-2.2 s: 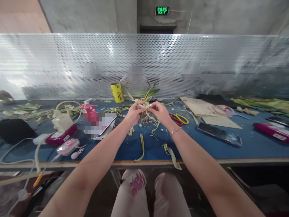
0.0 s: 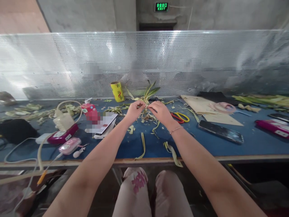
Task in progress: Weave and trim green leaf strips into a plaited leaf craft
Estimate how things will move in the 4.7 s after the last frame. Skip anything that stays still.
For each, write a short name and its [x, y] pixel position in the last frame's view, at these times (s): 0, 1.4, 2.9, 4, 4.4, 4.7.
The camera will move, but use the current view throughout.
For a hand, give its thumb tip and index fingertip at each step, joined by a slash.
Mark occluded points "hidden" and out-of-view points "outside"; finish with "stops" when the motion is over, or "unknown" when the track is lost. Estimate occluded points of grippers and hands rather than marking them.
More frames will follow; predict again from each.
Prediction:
plaited leaf craft: [146, 108] [147, 115] stops
left hand: [145, 106]/[146, 107] [149, 117]/[149, 118] [148, 114]/[147, 114] [148, 113]/[147, 114] stops

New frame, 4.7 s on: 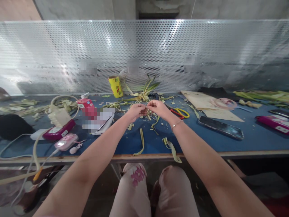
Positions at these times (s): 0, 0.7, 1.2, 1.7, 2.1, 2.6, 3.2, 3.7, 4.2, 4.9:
plaited leaf craft: [147, 110] [148, 109] [148, 109] [148, 109] [149, 108] [148, 109] [149, 109] [149, 110] [147, 113] [139, 112]
left hand: [148, 107]/[146, 108] [147, 109]/[146, 105] [148, 109]/[148, 106] [149, 109]/[148, 107] [149, 109]/[148, 106] [146, 110]/[148, 107] [148, 112]/[149, 109] [146, 112]/[150, 110] [143, 115]/[147, 114] [136, 110]/[138, 114]
right hand: [146, 107]/[148, 107] [148, 106]/[149, 105] [147, 106]/[149, 105] [146, 106]/[149, 105] [146, 105]/[150, 105] [151, 97]/[149, 104] [148, 100]/[146, 101] [154, 97]/[155, 99] [163, 94]/[167, 95] [139, 114]/[141, 119]

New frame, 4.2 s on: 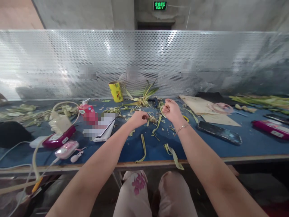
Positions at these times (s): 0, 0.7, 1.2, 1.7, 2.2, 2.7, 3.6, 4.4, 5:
plaited leaf craft: [149, 119] [141, 118] [136, 118] [140, 114] [145, 112] [146, 109] [144, 106] [147, 110] [147, 111]
left hand: [144, 120]/[149, 120] [137, 116]/[139, 119] [132, 113]/[135, 118] [138, 113]/[138, 115] [144, 111]/[145, 111] [144, 108]/[143, 108] [147, 107]/[144, 109] [150, 110]/[145, 114] [149, 112]/[146, 115]
right hand: [164, 100]/[168, 101] [141, 120]/[143, 125] [138, 117]/[137, 122] [145, 110]/[145, 114] [149, 106]/[151, 111] [151, 104]/[152, 108] [154, 107]/[154, 99] [150, 112]/[148, 111] [150, 111]/[148, 112]

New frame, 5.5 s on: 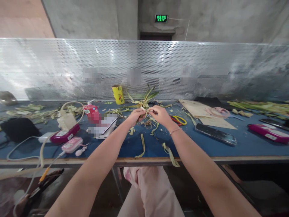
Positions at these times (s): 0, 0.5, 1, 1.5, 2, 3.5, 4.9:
plaited leaf craft: [146, 112] [146, 110] [147, 111] [145, 111] [144, 110] [145, 112] [141, 108]
left hand: [148, 111]/[145, 115] [148, 111]/[146, 114] [148, 109]/[147, 110] [146, 108]/[144, 110] [145, 108]/[142, 110] [148, 111]/[147, 112] [142, 106]/[141, 108]
right hand: [149, 112]/[147, 112] [149, 112]/[148, 108] [149, 111]/[149, 113] [146, 112]/[147, 115] [145, 111]/[145, 114] [147, 109]/[149, 113] [205, 133]/[204, 126]

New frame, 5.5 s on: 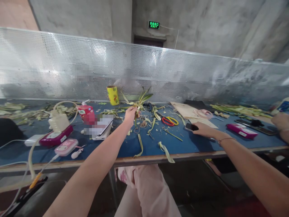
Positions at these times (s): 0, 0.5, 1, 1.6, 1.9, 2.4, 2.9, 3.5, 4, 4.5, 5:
scissors with red and yellow handles: [168, 121] [168, 121] [167, 118] [156, 115] [154, 117] [155, 117] [156, 118] [155, 115] stops
left hand: [138, 107]/[137, 110] [141, 106]/[139, 111] [144, 112]/[142, 111] [141, 109]/[140, 112] [142, 110]/[140, 112] [144, 110]/[141, 110] [144, 111]/[142, 112] [140, 112]/[140, 110] stops

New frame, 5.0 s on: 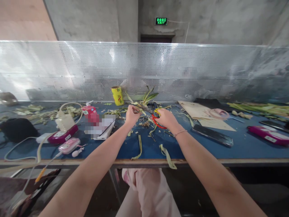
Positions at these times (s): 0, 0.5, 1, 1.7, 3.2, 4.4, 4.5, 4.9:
plaited leaf craft: [140, 109] [141, 109] [141, 107] [142, 110] [147, 114] stops
scissors with red and yellow handles: [154, 116] [154, 115] [160, 113] [173, 123] stops
left hand: [141, 113]/[135, 110] [141, 113]/[136, 109] [140, 110]/[136, 108] [144, 109]/[142, 110] [148, 113]/[148, 113] stops
right hand: [151, 118]/[156, 116] [150, 118]/[157, 116] [156, 115]/[162, 117] [150, 116]/[151, 114] [151, 114]/[149, 114] [150, 114]/[149, 115] stops

